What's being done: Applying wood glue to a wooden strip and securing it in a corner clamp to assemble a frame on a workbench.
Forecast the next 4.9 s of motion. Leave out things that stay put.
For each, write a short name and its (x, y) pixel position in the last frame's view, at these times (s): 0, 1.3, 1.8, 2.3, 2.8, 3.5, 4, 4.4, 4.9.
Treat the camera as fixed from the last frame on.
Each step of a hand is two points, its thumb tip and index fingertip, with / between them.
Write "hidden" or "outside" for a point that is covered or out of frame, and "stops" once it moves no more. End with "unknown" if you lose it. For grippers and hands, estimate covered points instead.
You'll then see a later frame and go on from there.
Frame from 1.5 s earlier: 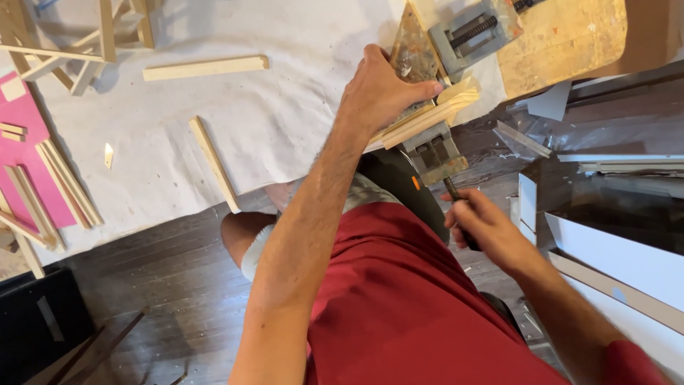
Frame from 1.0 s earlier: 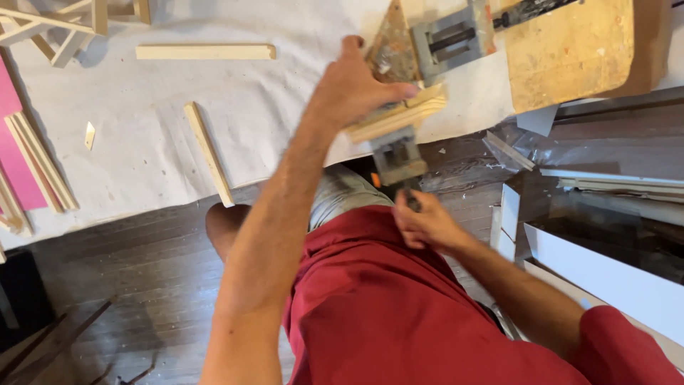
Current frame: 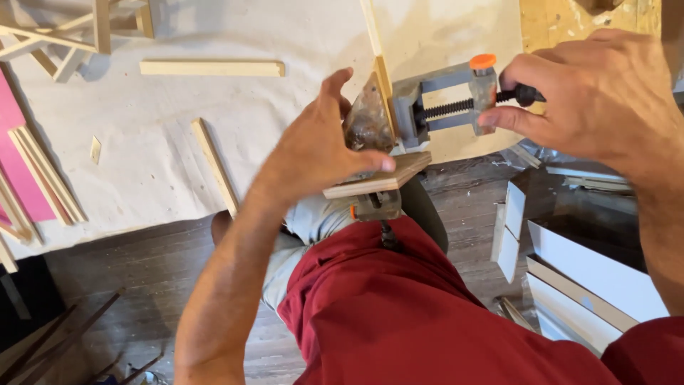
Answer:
metal corner clamp: (379, 123) (385, 147) (374, 158) (385, 153) (378, 156) (386, 152) (393, 118) (385, 97) (385, 109)
thin wooden strip: (377, 53) (398, 97) (383, 99) (395, 109) (391, 107) (396, 101) (407, 80) (355, 33) (355, 33)
thin wooden strip: hidden (304, 192) (302, 208) (305, 204) (296, 193) (307, 191) (337, 173) (336, 152) (347, 165)
pointed plywood block: (379, 180) (375, 188) (378, 203) (382, 197) (377, 187) (381, 186) (405, 139) (390, 133) (390, 133)
left hand: (395, 163)/(350, 71) (397, 68)/(420, 67) (393, 82)/(411, 84) (398, 82)/(418, 93) (394, 167)/(397, 107) (403, 159)/(389, 115) (400, 84)/(372, 55) (317, 163)/(319, 159) (324, 182)/(329, 185)
right hand: (473, 124)/(514, 95) (488, 135)/(525, 99) (545, 101)/(577, 134) (535, 114)/(550, 95) (521, 128)/(543, 83) (517, 93)/(545, 97) unknown

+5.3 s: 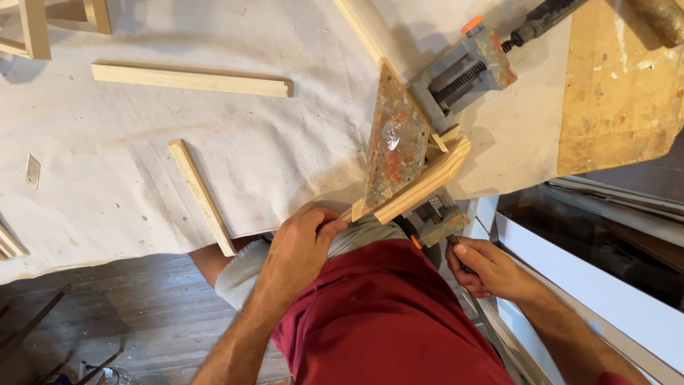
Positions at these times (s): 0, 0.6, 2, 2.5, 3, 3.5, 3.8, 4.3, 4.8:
thin wooden strip: (369, 207) (375, 207) (392, 197) (399, 201) (415, 212) (410, 194) (414, 185) (384, 193) (398, 195)
pointed plywood block: (423, 183) (423, 183) (406, 197) (384, 193) stops
left hand: (346, 216)/(338, 221) (353, 219)/(353, 220) (345, 222)/(350, 225) (344, 224)/(348, 222) (405, 183)/(395, 186) (453, 156)/(447, 122) (444, 141)/(443, 128) (441, 135)/(438, 123) (341, 222)/(336, 205)
right hand: (458, 246)/(455, 268) (456, 248)/(467, 260) (400, 207)/(438, 186) (451, 150)/(484, 137) (523, 142)/(531, 137) (518, 145)/(524, 140) (527, 149)/(533, 144) (522, 152)/(530, 152) (517, 233)/(509, 227)

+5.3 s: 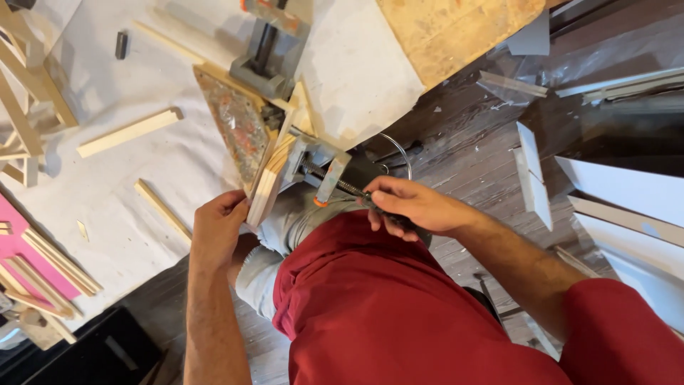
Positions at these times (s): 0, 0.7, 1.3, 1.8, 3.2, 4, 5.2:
metal corner clamp: (254, 126) (250, 125) (247, 123) (243, 121) (235, 99) (265, 110) (231, 121)
thin wooden strip: (205, 66) (205, 66) (205, 66) (205, 66) (205, 66) (205, 66) (200, 45)
thin wooden strip: (269, 163) (263, 163) (258, 156) (259, 151) (277, 130) (277, 130) (243, 141)
pointed plywood block: (276, 166) (276, 166) (276, 166) (276, 166) (276, 166) (276, 166) (235, 155)
left hand: (249, 200)/(252, 192) (252, 205)/(257, 201) (251, 199)/(253, 196) (247, 199)/(249, 189) (308, 106)/(313, 115) (134, 291)/(141, 307) (282, 246)/(288, 231)
right hand: (376, 192)/(366, 199) (367, 197)/(372, 203) (358, 181)/(365, 206) (351, 191)/(361, 207) (349, 185)/(348, 194) (349, 202)/(353, 210) (331, 93)/(325, 47)

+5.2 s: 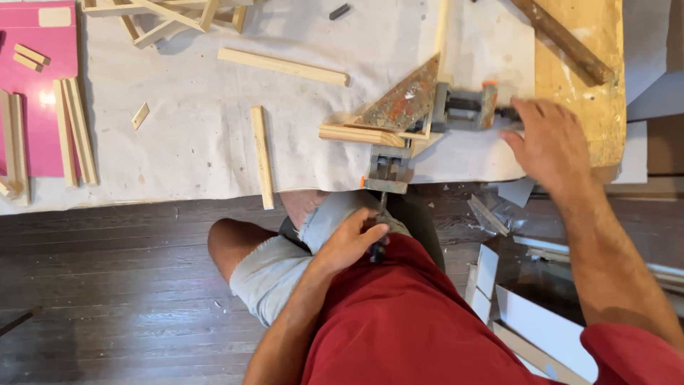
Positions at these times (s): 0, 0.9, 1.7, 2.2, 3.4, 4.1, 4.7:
metal corner clamp: (415, 109) (403, 134) (402, 107) stops
thin wooden strip: (441, 51) (453, 80) (413, 92) stops
thin wooden strip: (379, 129) (359, 136) (384, 138) (377, 137) stops
pointed plywood block: (366, 136) (345, 137) (369, 148) stops
small dark strip of brad nails: (339, 12) hidden hidden hidden (345, 4) (408, 215) (399, 217)
left hand: (380, 225)/(377, 218) (346, 231)/(342, 230) (358, 226)/(361, 230) (339, 234)/(345, 234) (338, 10)/outside (400, 203)/(405, 199) (398, 217)/(399, 212)
right hand: (501, 133)/(512, 105) (472, 179)/(480, 168) (432, 125)/(440, 140) (437, 133)/(437, 141) (488, 123)/(472, 153) (416, 210)/(414, 201) (409, 215)/(408, 204)

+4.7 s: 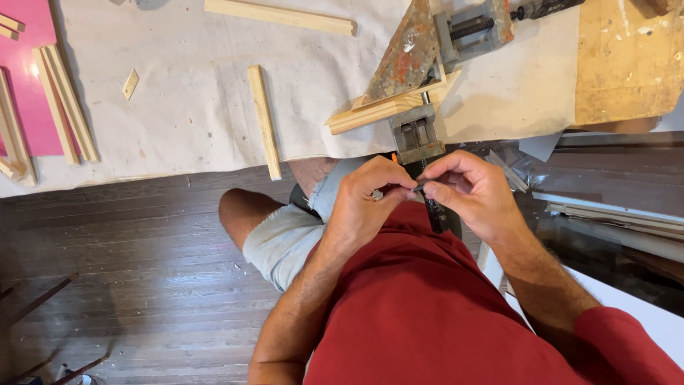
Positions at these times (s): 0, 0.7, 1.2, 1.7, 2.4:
small dark strip of brad nails: (418, 189) (412, 192) (412, 188) (378, 171) (411, 185)
left hand: (417, 191)/(418, 185) (411, 192)/(415, 186) (415, 190)/(413, 181) (381, 174)/(378, 167) (413, 187)/(410, 175)
right hand: (428, 186)/(428, 174) (416, 198)/(426, 188) (416, 192)/(434, 182) (414, 186)/(433, 177) (415, 187)/(433, 176)

